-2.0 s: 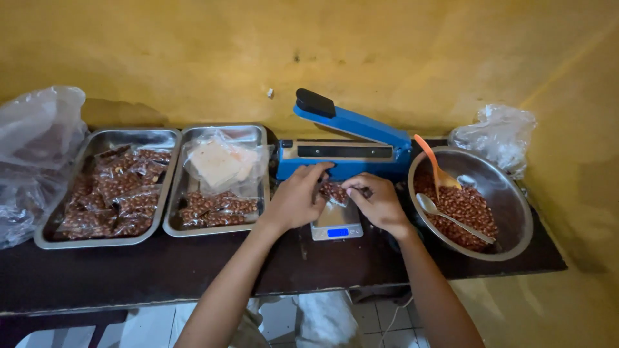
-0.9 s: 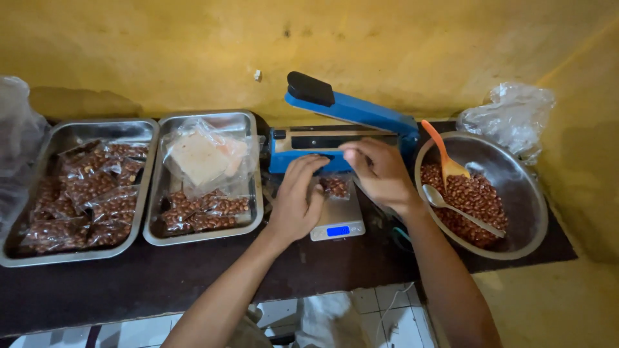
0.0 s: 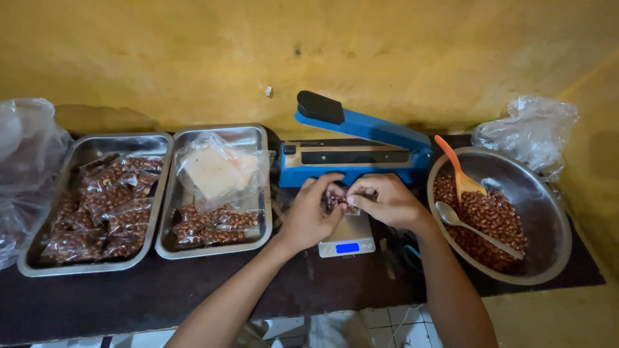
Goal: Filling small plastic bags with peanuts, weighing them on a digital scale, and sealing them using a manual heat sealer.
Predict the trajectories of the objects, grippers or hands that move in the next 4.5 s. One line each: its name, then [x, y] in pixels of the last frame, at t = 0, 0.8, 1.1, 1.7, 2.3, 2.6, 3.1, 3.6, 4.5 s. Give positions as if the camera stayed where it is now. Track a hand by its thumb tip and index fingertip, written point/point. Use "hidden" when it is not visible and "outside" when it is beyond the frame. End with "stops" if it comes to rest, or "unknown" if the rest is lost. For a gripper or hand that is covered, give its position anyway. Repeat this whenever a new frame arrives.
left hand: [341, 210]/[344, 179] [341, 195]/[340, 177] [341, 192]/[339, 187] [333, 185]/[335, 180] [337, 183]/[340, 181] [336, 184]/[338, 180] [331, 189]/[334, 187] [330, 185]/[334, 182] [321, 177]/[325, 181]
right hand: [352, 197]/[346, 198] [348, 194]/[347, 197] [349, 186]/[346, 189] [347, 180]/[343, 188] [344, 183]/[342, 187] [346, 183]/[346, 189] [339, 191]/[338, 189] [343, 185]/[340, 184] [345, 181]/[343, 185]

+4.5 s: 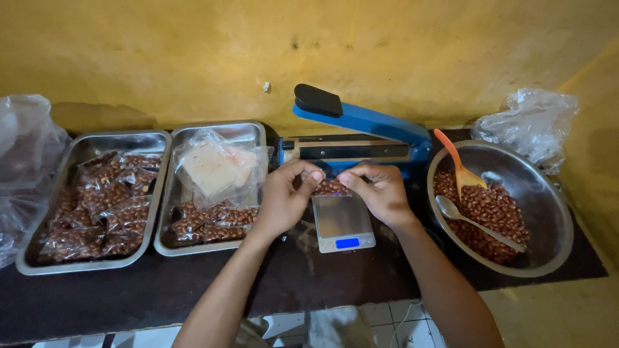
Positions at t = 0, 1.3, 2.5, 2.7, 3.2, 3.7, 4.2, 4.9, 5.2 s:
small clear bag of peanuts: [331, 187] [331, 191] [339, 188] [343, 177] [337, 181] [335, 172] [334, 173] [337, 179] [335, 179]
left hand: [318, 171]/[323, 176] [319, 173]/[332, 175] [333, 184]/[328, 179] [333, 180]/[327, 175] [328, 176]/[331, 164] [318, 169]/[322, 163] [313, 165]/[321, 167] [328, 173]/[328, 163] [327, 172]/[326, 161]
right hand: [343, 176]/[341, 180] [344, 182]/[338, 175] [353, 181]/[339, 178] [357, 170]/[343, 156] [353, 169]/[346, 166] [356, 165]/[351, 160] [353, 164]/[348, 160] [352, 165]/[344, 165] [343, 172]/[341, 165]

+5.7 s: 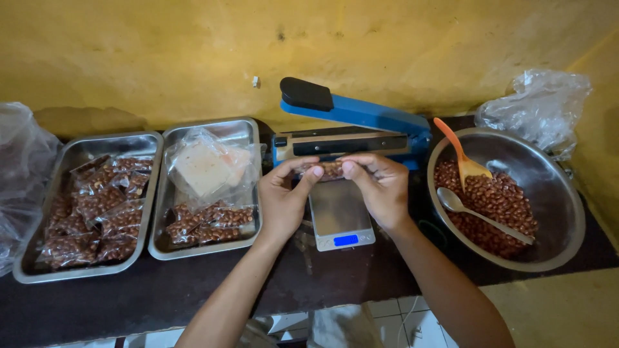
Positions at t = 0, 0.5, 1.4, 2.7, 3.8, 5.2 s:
left hand: [321, 169]/[316, 157] [326, 173]/[318, 161] [317, 167]/[315, 159] [313, 171]/[317, 179] [319, 170]/[323, 164] [311, 168]/[309, 163]
right hand: [345, 162]/[343, 157] [337, 166]/[339, 161] [339, 165]/[333, 160] [343, 164]/[339, 166] [333, 171]/[328, 163] [347, 161]/[342, 159]

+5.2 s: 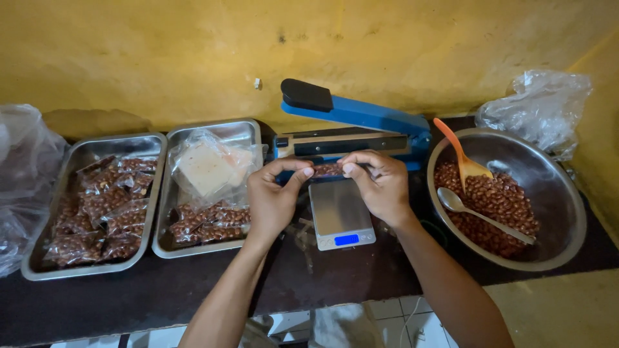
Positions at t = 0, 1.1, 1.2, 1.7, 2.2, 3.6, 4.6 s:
left hand: [312, 168]/[310, 163] [304, 164]/[302, 160] [299, 160]/[304, 157] [316, 173]/[320, 163] [311, 172]/[313, 170] [317, 173]/[317, 159] [318, 171]/[318, 157]
right hand: [347, 161]/[342, 159] [330, 173]/[338, 146] [331, 172]/[343, 147] [318, 185]/[328, 155] [347, 160]/[336, 154] [358, 124]/[350, 102] [353, 137]/[341, 115]

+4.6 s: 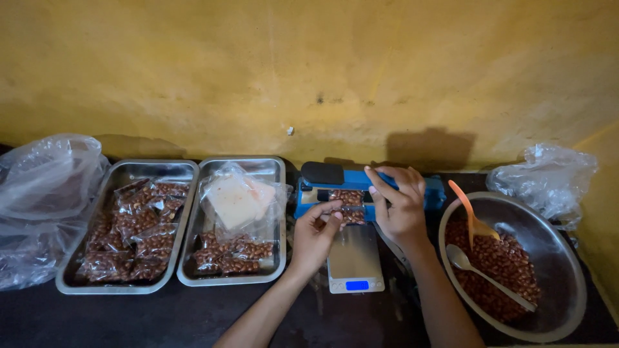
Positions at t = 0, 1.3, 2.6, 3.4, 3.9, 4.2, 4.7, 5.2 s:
left hand: [337, 216]/[339, 203] [341, 216]/[339, 200] [341, 220]/[338, 199] [311, 153]/[325, 157] [311, 160]/[331, 162] stops
right hand: [373, 189]/[365, 169] [374, 189]/[366, 170] [373, 190]/[362, 172] [373, 189]/[361, 172] [376, 199]/[372, 183] [372, 202]/[371, 205] [369, 206]/[363, 221] [363, 207]/[358, 219]

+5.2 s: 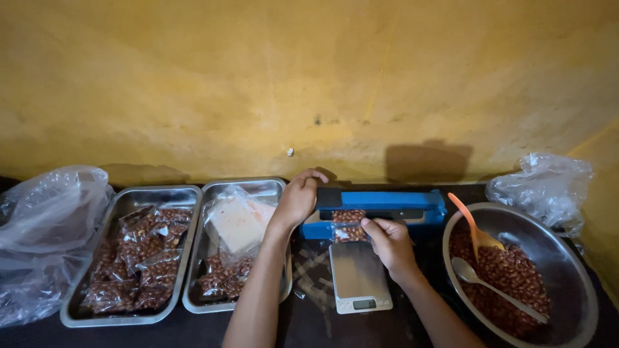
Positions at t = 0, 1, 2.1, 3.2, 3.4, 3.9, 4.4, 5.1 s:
blue heat sealer lever with black grip: [370, 200] [370, 200] [373, 200] [373, 199] [375, 197] [378, 187] stops
left hand: [310, 183]/[333, 182] [312, 182]/[334, 183] [313, 180]/[333, 183] [312, 174]/[328, 178] [315, 168]/[327, 169] [305, 197]/[306, 200] [341, 232]/[333, 214] [341, 223]/[335, 205]
right hand: [366, 224]/[362, 236] [364, 222]/[363, 237] [365, 215]/[366, 234] [363, 220]/[360, 237] [364, 219]/[361, 236] [362, 219]/[359, 235] [361, 220]/[359, 232] [364, 215]/[357, 224]

